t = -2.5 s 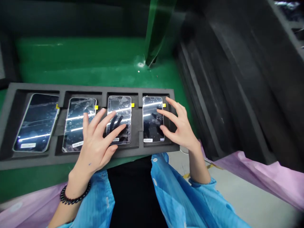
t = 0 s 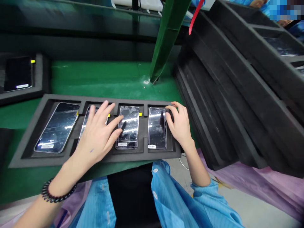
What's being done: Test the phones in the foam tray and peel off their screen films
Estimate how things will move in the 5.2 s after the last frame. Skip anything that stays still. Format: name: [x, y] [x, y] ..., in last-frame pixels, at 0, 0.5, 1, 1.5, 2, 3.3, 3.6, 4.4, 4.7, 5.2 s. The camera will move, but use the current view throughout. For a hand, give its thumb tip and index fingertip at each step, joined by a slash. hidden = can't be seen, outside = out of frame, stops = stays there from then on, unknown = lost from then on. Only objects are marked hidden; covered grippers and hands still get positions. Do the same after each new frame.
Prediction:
left hand: [120, 129]/[122, 118] [138, 118]/[140, 109] [134, 118]/[135, 110] [122, 118]/[124, 111] [122, 124]/[122, 114] [121, 143]/[120, 130] [121, 153]/[121, 140] [110, 161]/[119, 151] [118, 164]/[129, 149] [127, 163]/[136, 149]
right hand: [168, 113]/[165, 110] [155, 115]/[151, 110] [157, 116]/[154, 112] [167, 117]/[164, 113] [166, 121]/[163, 119] [169, 138]/[164, 134] [169, 145]/[164, 143] [170, 151]/[164, 149] [164, 153]/[157, 149] [158, 155]/[152, 149]

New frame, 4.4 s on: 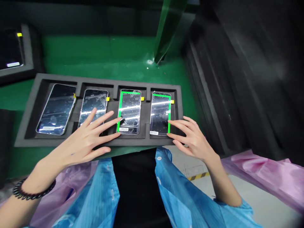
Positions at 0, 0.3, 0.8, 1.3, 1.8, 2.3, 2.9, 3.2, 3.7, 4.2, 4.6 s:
left hand: [111, 145]/[121, 136] [119, 148]/[131, 134] [128, 148]/[138, 134] [112, 146]/[119, 136] [121, 141]/[120, 135] [133, 147]/[137, 132] [128, 144]/[137, 132] [128, 145]/[137, 132] [128, 144]/[137, 132] [125, 149]/[135, 125] [124, 133]/[133, 114]
right hand: [174, 139]/[168, 136] [167, 140]/[160, 135] [161, 141]/[155, 135] [177, 139]/[169, 136] [175, 138]/[169, 137] [159, 141]/[153, 134] [178, 137]/[173, 135] [174, 137]/[169, 137] [175, 136]/[169, 133] [164, 142]/[157, 136] [170, 123]/[163, 119]

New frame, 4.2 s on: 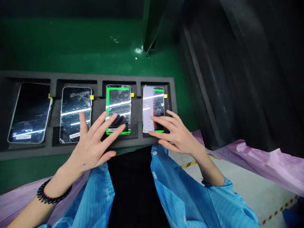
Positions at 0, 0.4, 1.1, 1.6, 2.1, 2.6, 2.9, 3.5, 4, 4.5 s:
left hand: [115, 152]/[124, 126] [113, 135]/[121, 113] [130, 103]/[133, 90] [133, 100]/[132, 88] [129, 120]/[131, 104] [130, 120]/[130, 104] [130, 132]/[131, 115] [132, 119]/[132, 104] [126, 139]/[131, 126] [123, 142]/[130, 131]
right hand: [158, 140]/[151, 133] [164, 120]/[156, 115] [148, 99]/[144, 93] [147, 97]/[145, 91] [149, 113]/[146, 108] [145, 111]/[142, 106] [145, 123]/[142, 120] [146, 115]/[142, 107] [149, 135]/[145, 131] [149, 136]/[144, 133]

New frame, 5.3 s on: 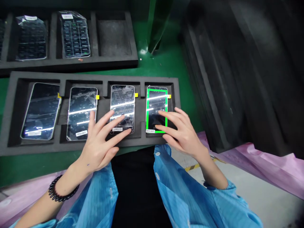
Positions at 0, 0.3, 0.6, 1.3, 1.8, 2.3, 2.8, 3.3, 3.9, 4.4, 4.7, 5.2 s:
left hand: [115, 146]/[131, 129] [107, 140]/[123, 123] [105, 139]/[122, 122] [101, 138]/[116, 120] [98, 134]/[111, 116] [99, 133]/[112, 116] [100, 134]/[112, 115] [100, 133]/[112, 115] stops
right hand: [164, 134]/[156, 129] [175, 137]/[166, 135] [175, 134]/[169, 135] [178, 125]/[168, 122] [153, 136]/[149, 134] [152, 131]/[140, 112] [154, 138]/[151, 132] [156, 136]/[151, 132] [162, 131]/[155, 126] [167, 93]/[164, 87] [167, 100]/[160, 98] [162, 121]/[153, 121]

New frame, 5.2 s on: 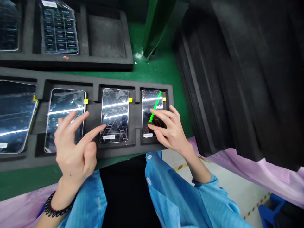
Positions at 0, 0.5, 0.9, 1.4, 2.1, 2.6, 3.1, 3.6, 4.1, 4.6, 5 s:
left hand: [92, 143]/[104, 124] [92, 142]/[104, 124] [92, 141]/[104, 125] [93, 142]/[105, 125] [96, 155]/[92, 149] [107, 156]/[100, 160] [111, 157]/[103, 158] stops
right hand: [156, 128]/[148, 128] [158, 107]/[151, 102] [146, 99]/[143, 93] [156, 118]/[151, 112] [170, 141]/[166, 141] [138, 109]/[134, 103] [130, 108]/[127, 100] [123, 130]/[120, 122] [110, 162]/[113, 154] [105, 102]/[106, 96] [113, 117]/[114, 111]

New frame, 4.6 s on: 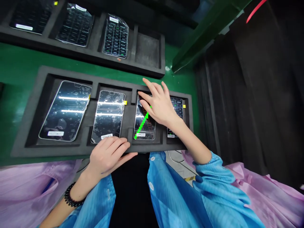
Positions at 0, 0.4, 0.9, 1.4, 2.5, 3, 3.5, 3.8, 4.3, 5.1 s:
left hand: [134, 149]/[128, 146] [134, 149]/[128, 146] [134, 149]/[127, 146] [131, 149]/[128, 147] [139, 123]/[149, 109] [139, 124]/[144, 105] [142, 130]/[152, 113] [153, 133]/[154, 122] [154, 120]/[154, 111] [155, 121]/[152, 116]
right hand: [140, 100]/[139, 95] [145, 113]/[143, 109] [153, 136]/[150, 130] [186, 132]/[177, 124] [176, 124]/[176, 111] unknown

